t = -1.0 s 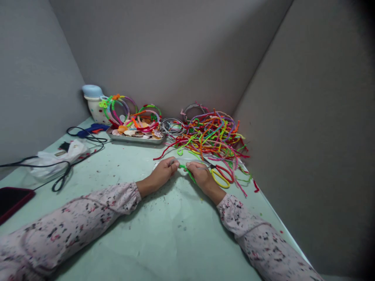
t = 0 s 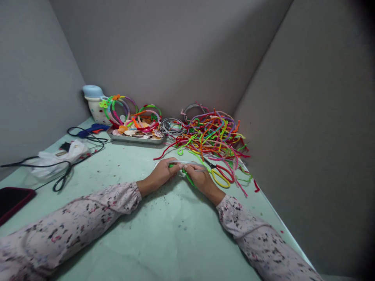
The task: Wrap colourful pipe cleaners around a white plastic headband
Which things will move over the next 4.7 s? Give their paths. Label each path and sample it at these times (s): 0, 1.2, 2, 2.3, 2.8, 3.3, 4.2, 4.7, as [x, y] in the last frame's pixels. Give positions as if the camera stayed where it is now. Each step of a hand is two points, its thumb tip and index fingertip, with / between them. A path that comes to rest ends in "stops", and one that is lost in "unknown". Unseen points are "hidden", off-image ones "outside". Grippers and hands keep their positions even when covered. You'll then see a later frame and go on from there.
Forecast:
green pipe cleaner: [186, 173] [186, 175] [185, 175] [185, 174] [186, 170] [185, 167] [186, 164] [186, 162]
right hand: [186, 165]/[187, 174] [187, 164]/[191, 178] [185, 170]/[180, 166] [184, 170]/[181, 167] [183, 170]/[181, 168] [183, 170]/[187, 173] [184, 168]/[185, 170] [184, 168]/[184, 168]

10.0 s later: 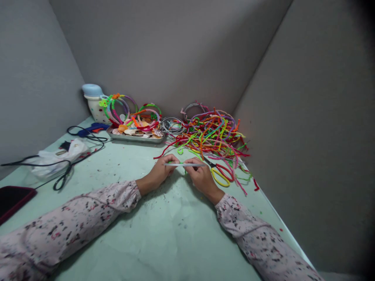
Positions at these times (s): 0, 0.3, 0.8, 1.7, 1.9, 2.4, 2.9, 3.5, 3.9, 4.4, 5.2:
green pipe cleaner: [182, 164] [183, 169] [184, 171] [185, 173] [184, 171] [183, 171] [182, 172] [183, 171] [183, 171] [183, 168] [183, 166]
right hand: [185, 164]/[183, 167] [185, 164]/[184, 168] [186, 164]/[185, 169] [186, 163]/[189, 172] [187, 164]/[189, 173] [187, 166]/[182, 162] [185, 166]/[182, 164] [184, 166]/[182, 163] [185, 166]/[182, 164] [183, 165]/[185, 168] [184, 166]/[183, 164]

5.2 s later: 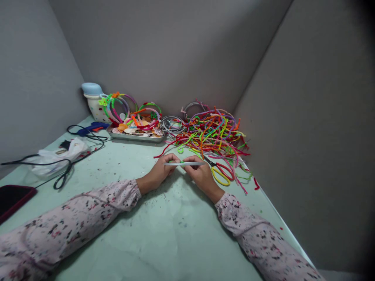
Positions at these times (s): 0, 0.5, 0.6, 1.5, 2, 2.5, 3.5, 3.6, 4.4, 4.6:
white plastic headband: [185, 164] [185, 167] [185, 168] [185, 170] [187, 169] [184, 160] [184, 162] [185, 163] [197, 165] [196, 166]
left hand: [181, 163]/[178, 165] [182, 162]/[179, 165] [182, 162]/[179, 166] [182, 163]/[179, 166] [182, 164]/[180, 168] [181, 161]/[176, 165] [179, 164]/[177, 165] [181, 164]/[178, 165] [179, 167]/[182, 159] [175, 155]/[180, 157]
right hand: [184, 165]/[183, 164] [184, 164]/[185, 165] [184, 164]/[185, 165] [184, 164]/[187, 167] [186, 163]/[189, 171] [183, 164]/[187, 161] [185, 164]/[182, 163] [186, 163]/[185, 162] [195, 154]/[195, 157] [191, 157]/[191, 161]

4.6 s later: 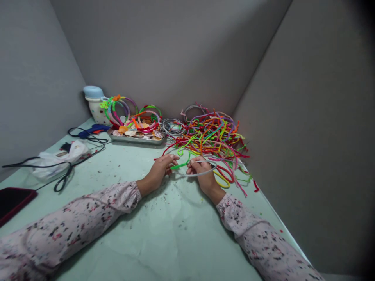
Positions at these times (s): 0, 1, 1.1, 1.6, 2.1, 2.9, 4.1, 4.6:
white plastic headband: [196, 169] [189, 177] [187, 177] [184, 178] [185, 177] [190, 160] [187, 164] [186, 166]
left hand: [176, 157]/[180, 159] [183, 168]/[180, 170] [182, 168]/[179, 170] [180, 168]/[179, 170] [182, 167]/[180, 169] [182, 166]/[180, 158] [180, 164]/[177, 168] [181, 162]/[178, 167]
right hand: [191, 160]/[191, 163] [187, 163]/[187, 166] [187, 164]/[186, 167] [186, 166]/[185, 168] [186, 164]/[185, 163] [196, 159]/[195, 157] [187, 165]/[184, 163] [187, 164]/[183, 164]

